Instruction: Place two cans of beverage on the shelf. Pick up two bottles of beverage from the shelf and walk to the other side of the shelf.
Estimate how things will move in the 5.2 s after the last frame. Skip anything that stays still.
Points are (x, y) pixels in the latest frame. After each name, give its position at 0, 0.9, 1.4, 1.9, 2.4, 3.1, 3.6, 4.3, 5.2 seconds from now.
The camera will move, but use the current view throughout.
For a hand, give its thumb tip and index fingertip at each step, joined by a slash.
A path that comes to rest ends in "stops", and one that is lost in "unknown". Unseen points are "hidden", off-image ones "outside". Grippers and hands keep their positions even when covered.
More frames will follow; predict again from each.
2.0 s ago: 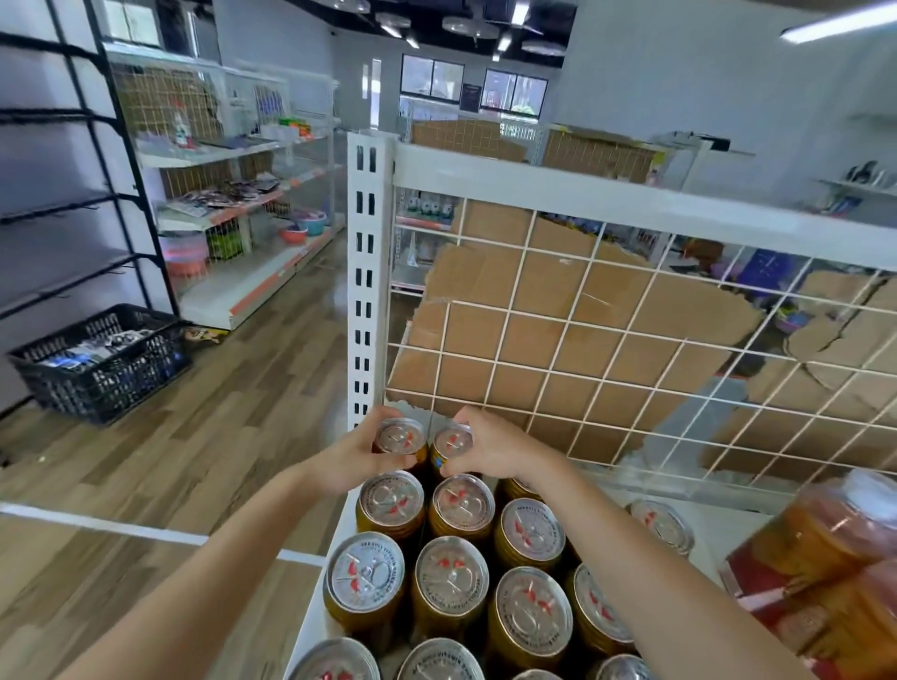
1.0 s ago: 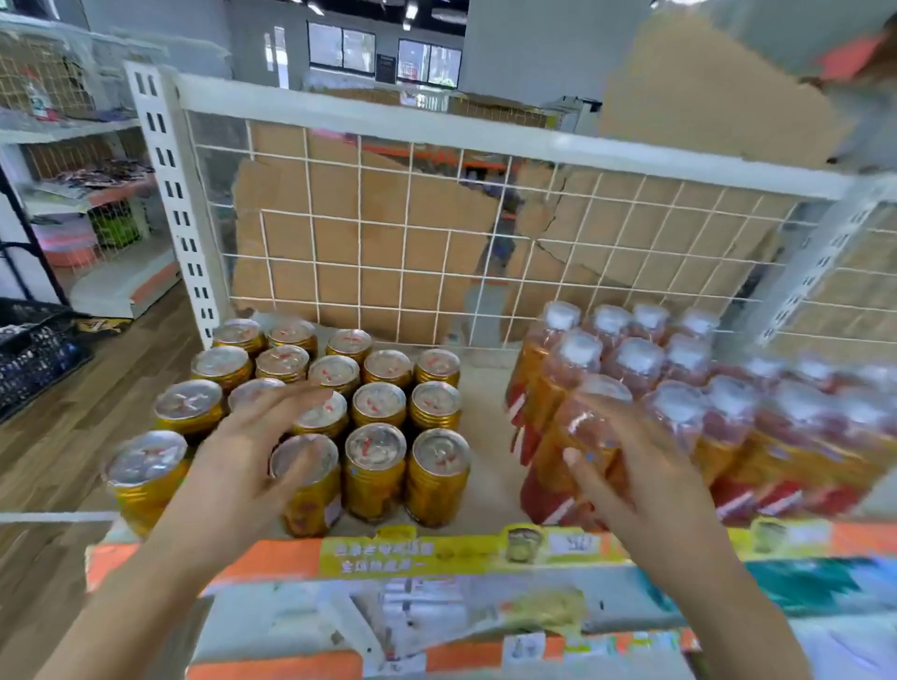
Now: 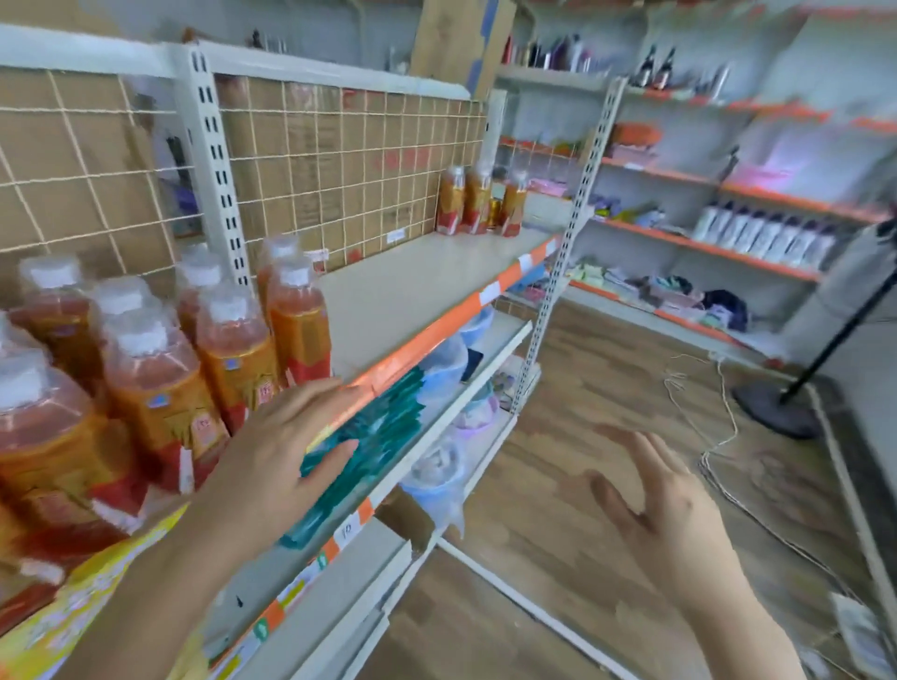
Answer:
orange tea bottle with white cap: (450, 200) (450, 200) (450, 200) (450, 200) (453, 201) (458, 222) (461, 244) (412, 277) (374, 226)
orange tea bottle with white cap: (513, 203) (513, 203) (513, 203) (513, 203) (516, 203) (503, 208) (481, 222) (431, 252) (389, 205)
left hand: (355, 441)/(363, 399) (494, 283)/(480, 271) (518, 252)/(502, 243) (480, 214)/(471, 203) (468, 197)/(444, 189) (476, 220)/(449, 204) (479, 236)/(452, 228) (428, 268)/(389, 243) (386, 215)/(349, 173)
right hand: (590, 474)/(587, 432) (626, 309)/(630, 293) (620, 261)/(616, 253) (571, 223)/(571, 211) (507, 193)/(524, 174) (504, 201)/(494, 192) (490, 220)/(473, 202) (446, 247)/(409, 234) (403, 200)/(360, 183)

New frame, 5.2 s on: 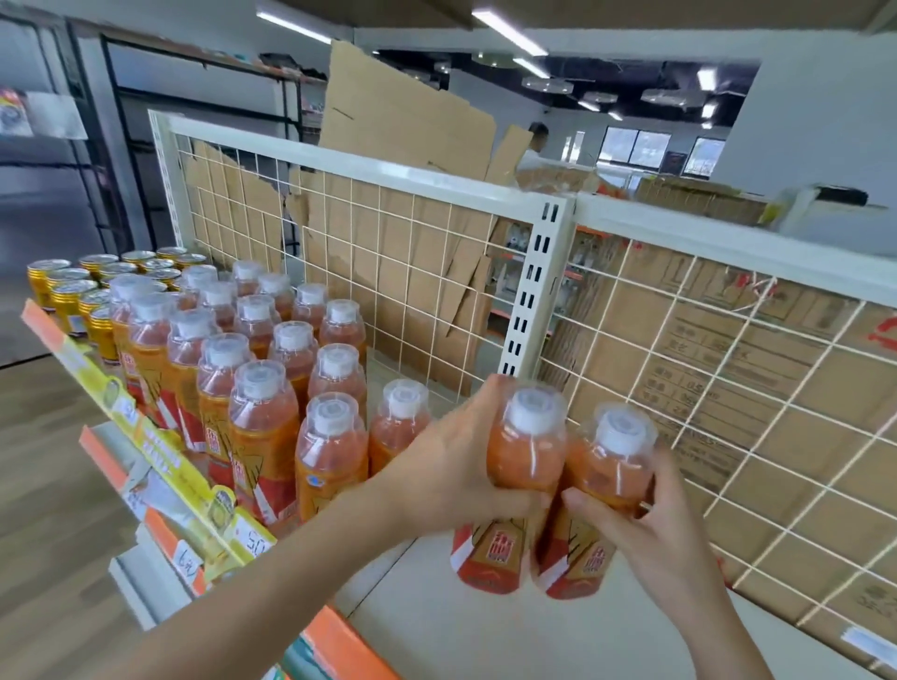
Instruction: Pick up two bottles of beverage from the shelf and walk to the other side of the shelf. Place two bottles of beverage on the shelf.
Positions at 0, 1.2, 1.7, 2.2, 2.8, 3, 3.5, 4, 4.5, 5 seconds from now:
orange tea bottle with white cap: (513, 491) hidden hidden (367, 351) stops
orange tea bottle with white cap: (596, 501) hidden hidden (414, 386) stops

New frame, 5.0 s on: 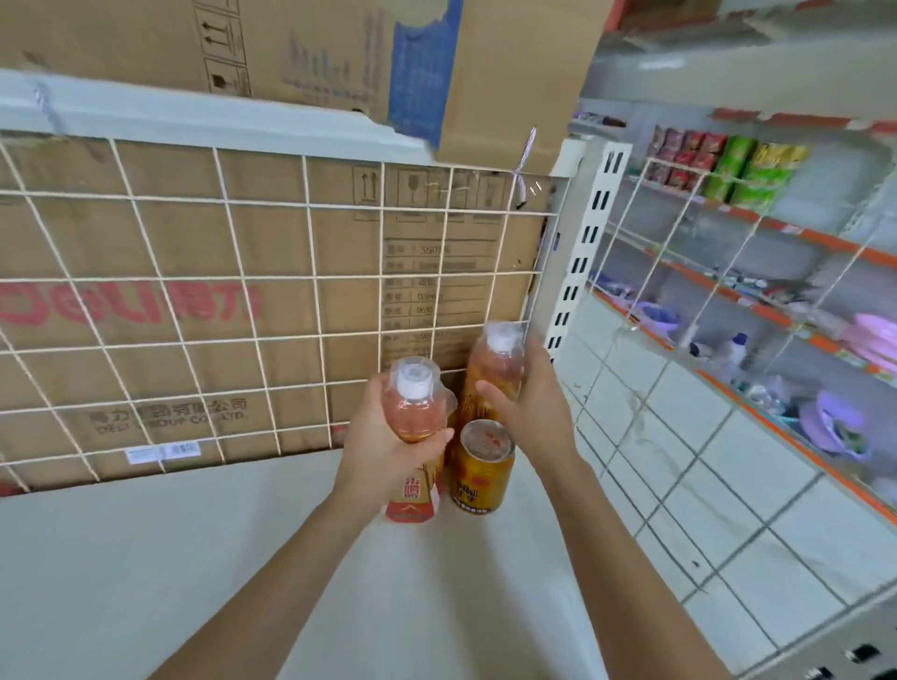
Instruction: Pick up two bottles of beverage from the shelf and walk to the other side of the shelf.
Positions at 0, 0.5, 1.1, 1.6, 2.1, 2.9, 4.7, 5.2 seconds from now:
orange tea bottle with white cap: (415, 439) (313, 458) (126, 538) outside hidden hidden hidden outside
orange tea bottle with white cap: (495, 373) (510, 367) (372, 395) outside outside hidden outside outside
left hand: (454, 437)/(412, 381) (355, 453)/(300, 394) (170, 529)/(102, 461) outside unknown
right hand: (476, 385)/(516, 339) (480, 351)/(525, 325) (321, 374)/(381, 298) outside unknown

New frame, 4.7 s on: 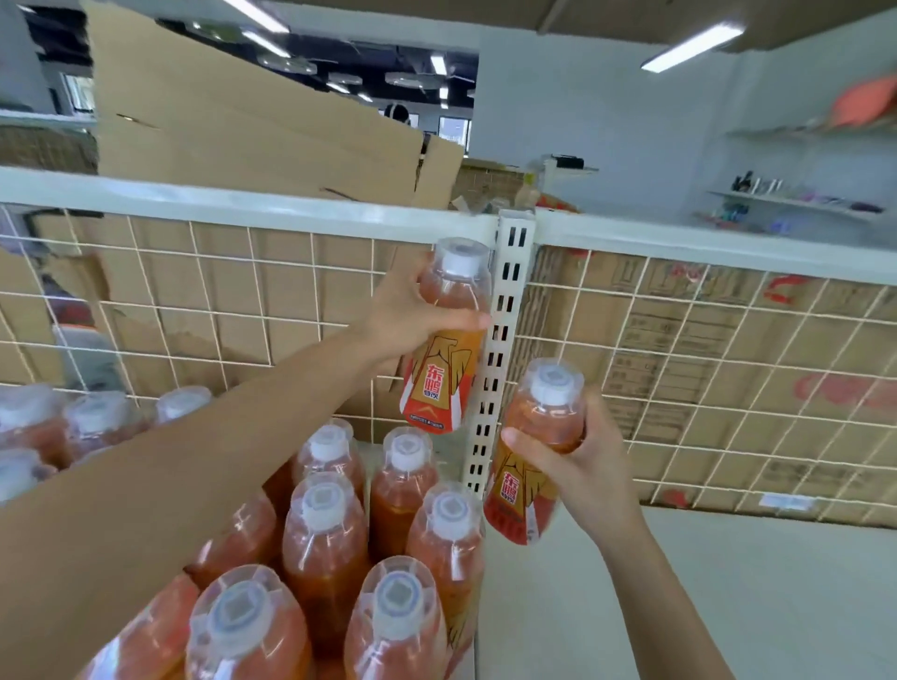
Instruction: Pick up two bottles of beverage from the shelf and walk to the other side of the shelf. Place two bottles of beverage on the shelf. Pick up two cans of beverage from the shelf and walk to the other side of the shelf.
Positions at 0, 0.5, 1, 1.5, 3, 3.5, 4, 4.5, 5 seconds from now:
orange tea bottle with white cap: (446, 336) (422, 389) (399, 420) stops
orange tea bottle with white cap: (534, 450) (488, 452) (464, 447) (464, 469) stops
left hand: (495, 329)/(473, 280) (438, 407)/(447, 348) (387, 437)/(417, 402) (409, 399)/(428, 368) outside outside outside outside outside
right hand: (504, 442)/(538, 379) (447, 463)/(489, 411) (435, 451)/(456, 417) (476, 447)/(502, 407) outside outside outside outside outside

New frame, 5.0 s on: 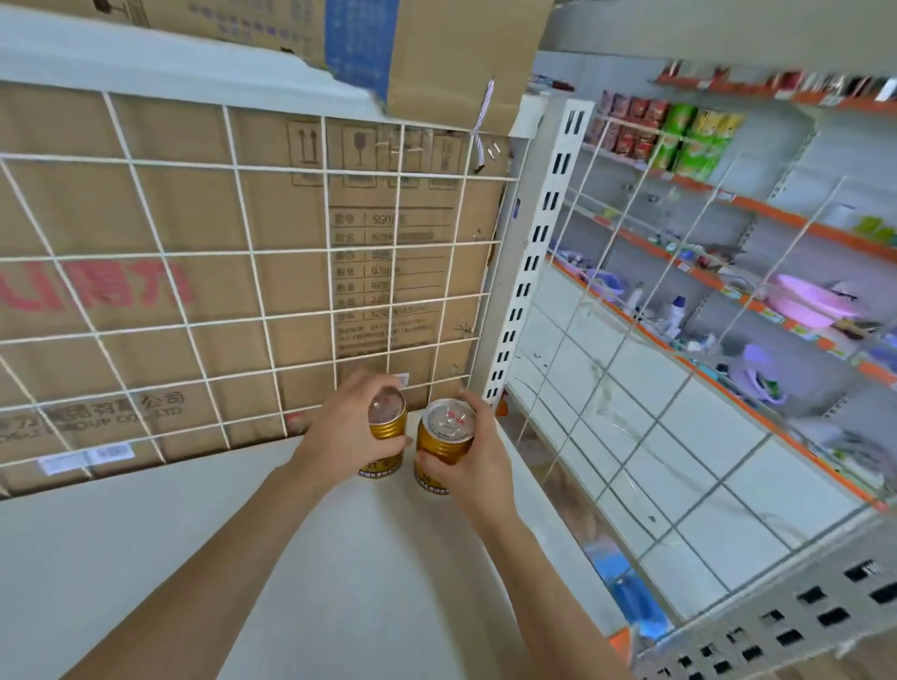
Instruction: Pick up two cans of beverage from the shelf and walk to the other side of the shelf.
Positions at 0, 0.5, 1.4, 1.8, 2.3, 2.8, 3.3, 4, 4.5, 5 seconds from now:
gold drink can: (381, 433) (265, 556) hidden hidden hidden hidden hidden hidden hidden hidden
gold drink can: (443, 446) (434, 538) outside hidden hidden hidden hidden hidden hidden hidden
left hand: (409, 439)/(404, 379) (300, 591)/(280, 498) unknown
right hand: (416, 458)/(452, 396) (396, 569)/(437, 496) unknown

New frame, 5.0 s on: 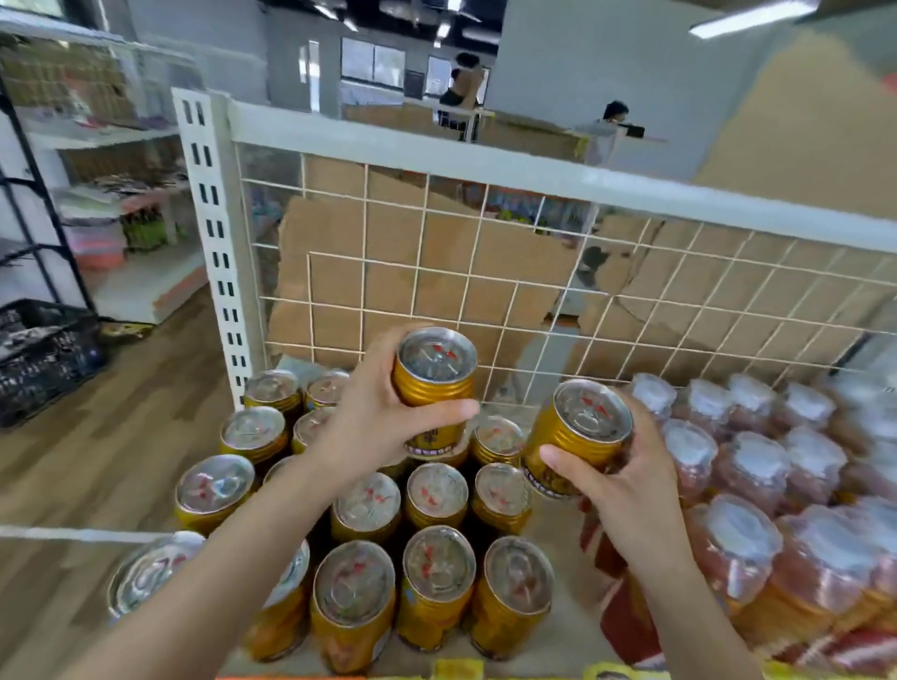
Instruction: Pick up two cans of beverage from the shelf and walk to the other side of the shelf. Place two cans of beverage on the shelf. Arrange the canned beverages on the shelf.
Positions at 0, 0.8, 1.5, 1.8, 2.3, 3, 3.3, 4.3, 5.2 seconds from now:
gold drink can: (435, 390) (468, 395) (467, 406) stops
gold drink can: (576, 437) (540, 412) (530, 420) (522, 416) stops
left hand: (479, 411)/(443, 329) (478, 415)/(472, 374) (479, 403)/(467, 371) (422, 411)/(423, 376) (283, 382)/(278, 351) (303, 394)/(292, 360) (292, 388)/(302, 352) (296, 380)/(314, 349) (292, 386)/(320, 350)
right hand: (531, 450)/(579, 386) (513, 409)/(549, 393) (516, 411)/(535, 404) (494, 398)/(522, 364) (368, 390)/(373, 347) (312, 402)/(323, 366) (323, 393)/(313, 360) (314, 384)/(315, 348) (316, 392)/(324, 349)

